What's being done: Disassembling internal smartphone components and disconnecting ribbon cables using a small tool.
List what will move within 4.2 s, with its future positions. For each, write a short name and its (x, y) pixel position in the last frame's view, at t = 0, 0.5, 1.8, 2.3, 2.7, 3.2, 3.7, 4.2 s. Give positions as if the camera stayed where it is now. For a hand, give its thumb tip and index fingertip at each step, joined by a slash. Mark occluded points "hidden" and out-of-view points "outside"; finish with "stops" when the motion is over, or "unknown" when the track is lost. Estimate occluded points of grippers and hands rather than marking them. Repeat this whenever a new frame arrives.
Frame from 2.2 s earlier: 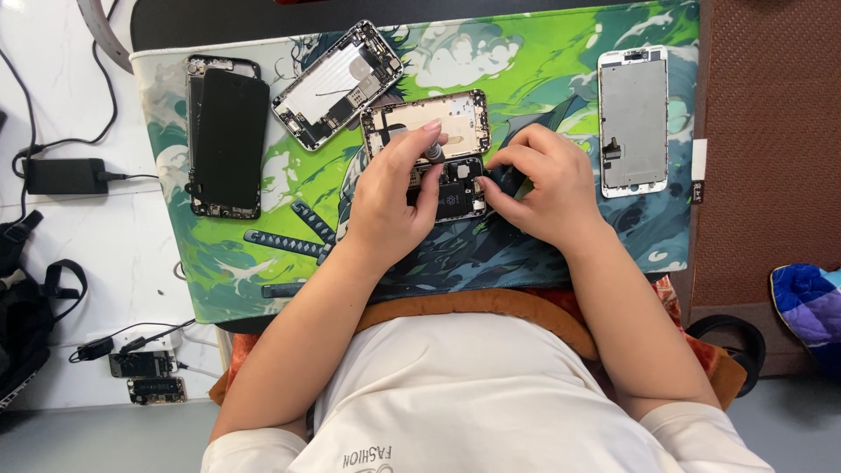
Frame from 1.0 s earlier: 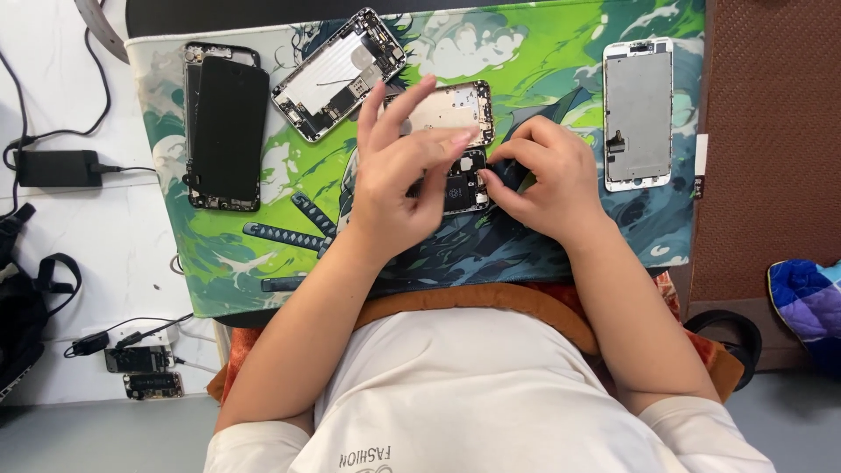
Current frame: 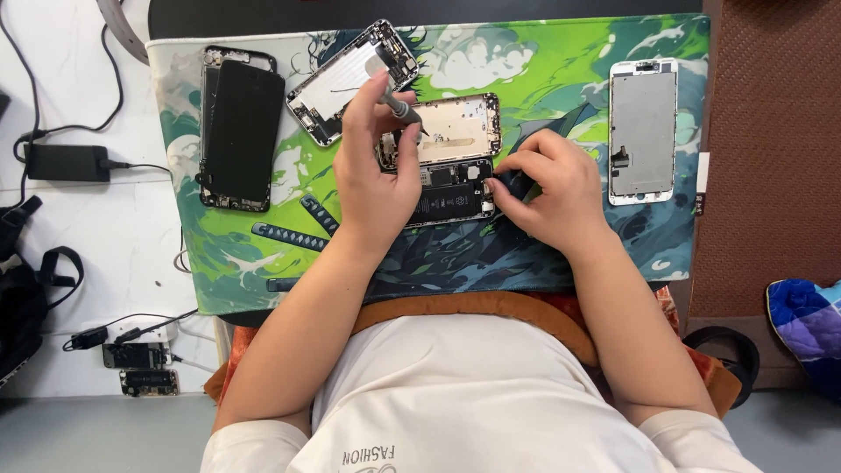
small silver precision screwdriver: (399, 108) (417, 114) (388, 106) (387, 107) (389, 107) (389, 106) (390, 107) (400, 115)
left hand: (416, 129)/(385, 78) (428, 135)/(406, 85) (407, 122)/(345, 70) (407, 121)/(342, 71) (408, 121)/(344, 69) (407, 122)/(344, 71) (408, 123)/(347, 71) (419, 133)/(372, 76)
right hand: (495, 182)/(500, 172) (500, 184)/(503, 174) (442, 144)/(449, 145) (445, 148)/(449, 137) (447, 147)/(448, 142) (446, 149)/(450, 142) (446, 145)/(447, 141) (446, 152)/(451, 151)

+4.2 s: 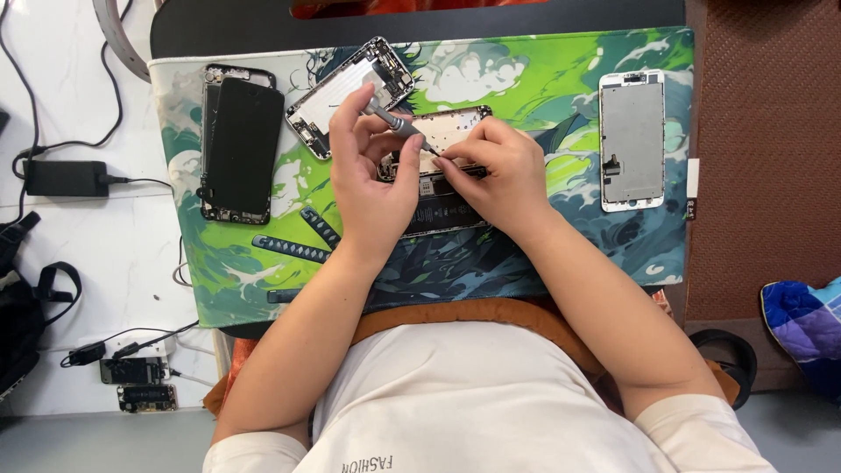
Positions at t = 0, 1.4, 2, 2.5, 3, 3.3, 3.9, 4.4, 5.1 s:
small silver precision screwdriver: (399, 126) (426, 153) (438, 157) (477, 166) (485, 169) hidden hidden hidden (410, 109)
left hand: (418, 143)/(373, 90) (437, 162)/(420, 121) (445, 165)/(432, 123) (483, 176)/(482, 136) (489, 176)/(497, 138) (513, 186)/(526, 163) (512, 181)/(521, 183) (504, 191)/(527, 164) (421, 129)/(396, 79)
right hand: (444, 162)/(449, 160) (511, 176)/(517, 179) (497, 187)/(503, 182) (483, 218)/(500, 176) (481, 220)/(499, 176) (484, 213)/(502, 173) (482, 215)/(504, 177) (491, 214)/(505, 172) (482, 221)/(500, 179)

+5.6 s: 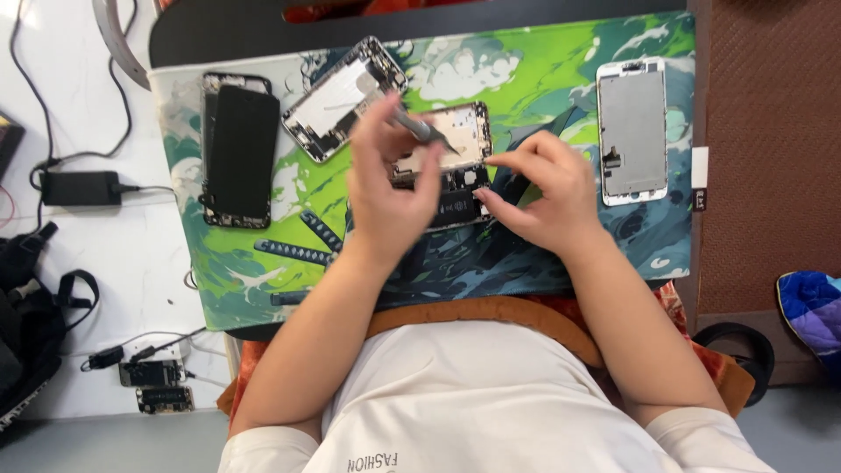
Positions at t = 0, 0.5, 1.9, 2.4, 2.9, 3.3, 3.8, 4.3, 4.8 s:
small silver precision screwdriver: (420, 129) (471, 161) (481, 177) (483, 180) hidden hidden hidden hidden hidden
left hand: (437, 146)/(397, 94) (480, 168)/(470, 128) (482, 184)/(498, 147) (483, 188)/(497, 152) (487, 189)/(505, 162) (520, 208)/(526, 215) (509, 185)/(519, 190) (517, 193)/(515, 198) (514, 189)/(516, 195)
right hand: (481, 188)/(488, 163) (487, 174)/(486, 171) (491, 169)/(495, 157) (491, 170)/(495, 159) (496, 164)/(495, 157) (497, 172)/(498, 156) (503, 171)/(499, 153) (495, 170)/(498, 156) (496, 172)/(498, 155)

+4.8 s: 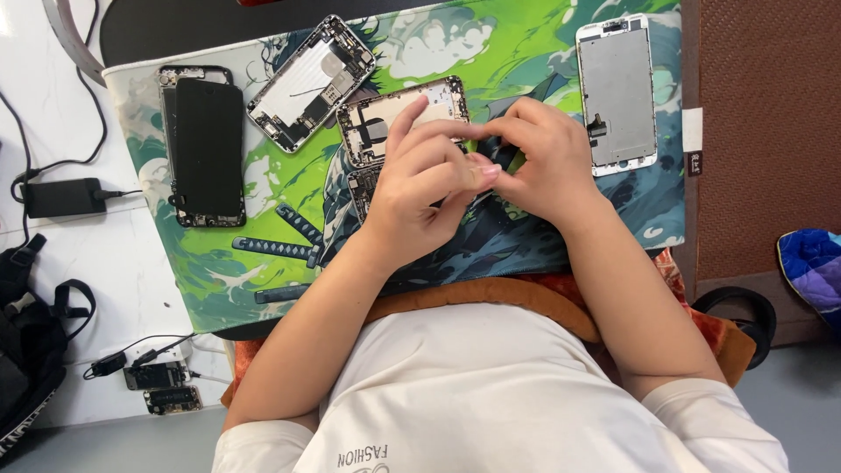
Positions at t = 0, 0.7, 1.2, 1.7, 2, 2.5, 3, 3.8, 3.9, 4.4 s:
small silver precision screwdriver: hidden hidden (366, 97) (377, 103) (388, 100) (357, 101) (357, 104) (354, 102) (354, 102) (368, 109)
left hand: (493, 173)/(495, 179) (471, 165)/(483, 129) (387, 117)/(343, 64) (395, 122)/(357, 69) (404, 121)/(371, 68) (385, 113)/(307, 68) (382, 115)/(306, 71) (379, 114)/(302, 69) (380, 114)/(303, 70) (393, 120)/(336, 77)
right hand: (479, 154)/(480, 136) (480, 153)/(479, 139) (475, 155)/(479, 137) (474, 155)/(478, 138) (474, 156)/(478, 138) (424, 147)/(431, 130) (416, 136)/(424, 133) (415, 136)/(422, 128) (415, 134)/(420, 129) (419, 138)/(418, 136)

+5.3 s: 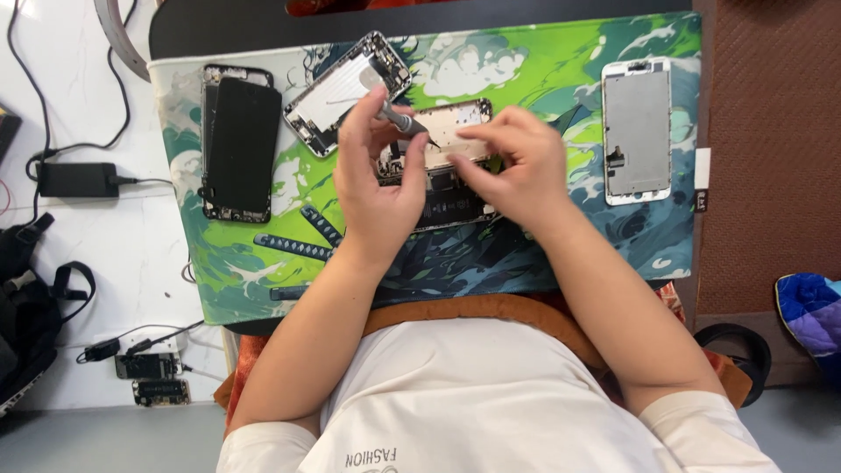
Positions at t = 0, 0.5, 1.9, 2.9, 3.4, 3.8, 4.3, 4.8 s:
small silver precision screwdriver: (406, 124) (416, 150) (485, 189) hidden hidden (454, 156) (398, 121) (406, 123)
left hand: (421, 133)/(377, 85) (425, 164)/(405, 125) (489, 198)/(496, 165) (525, 216)/(529, 223) (520, 213)/(526, 223) (459, 171)/(436, 127) (416, 140)/(376, 96) (422, 142)/(390, 95)
right hand: (454, 153)/(459, 133) (511, 161)/(515, 160) (498, 165)/(505, 163) (496, 167)/(506, 162) stops

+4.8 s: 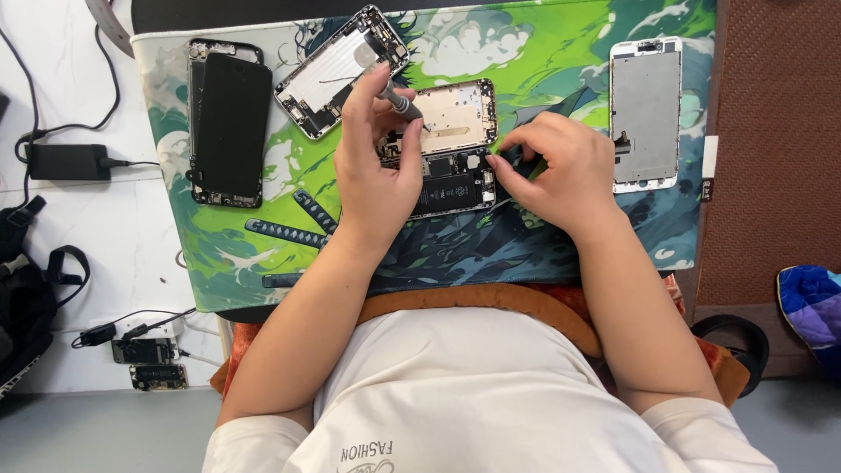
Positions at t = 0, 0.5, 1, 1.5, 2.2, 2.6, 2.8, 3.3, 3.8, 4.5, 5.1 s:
small silver precision screwdriver: (402, 104) (402, 102) (401, 103) (446, 134) (460, 146) (460, 148) (460, 150) (486, 184) (489, 186) hidden hidden
left hand: (419, 125)/(384, 73) (420, 123)/(387, 71) (417, 124)/(385, 72) (458, 148)/(430, 99) (472, 155)/(457, 111) (472, 157)/(460, 113) (472, 159)/(455, 115) (491, 192)/(498, 156) (489, 192)/(506, 159) (512, 211)/(518, 215) (505, 210)/(529, 170)
right hand: (498, 158)/(504, 150) (492, 160)/(491, 140) (489, 163)/(488, 144) (480, 159)/(478, 151) (478, 161)/(481, 161) (477, 162)/(480, 160) (481, 165)/(484, 147) (495, 154)/(507, 149) (491, 159)/(508, 154) (491, 156)/(510, 152) (508, 164)/(508, 152)

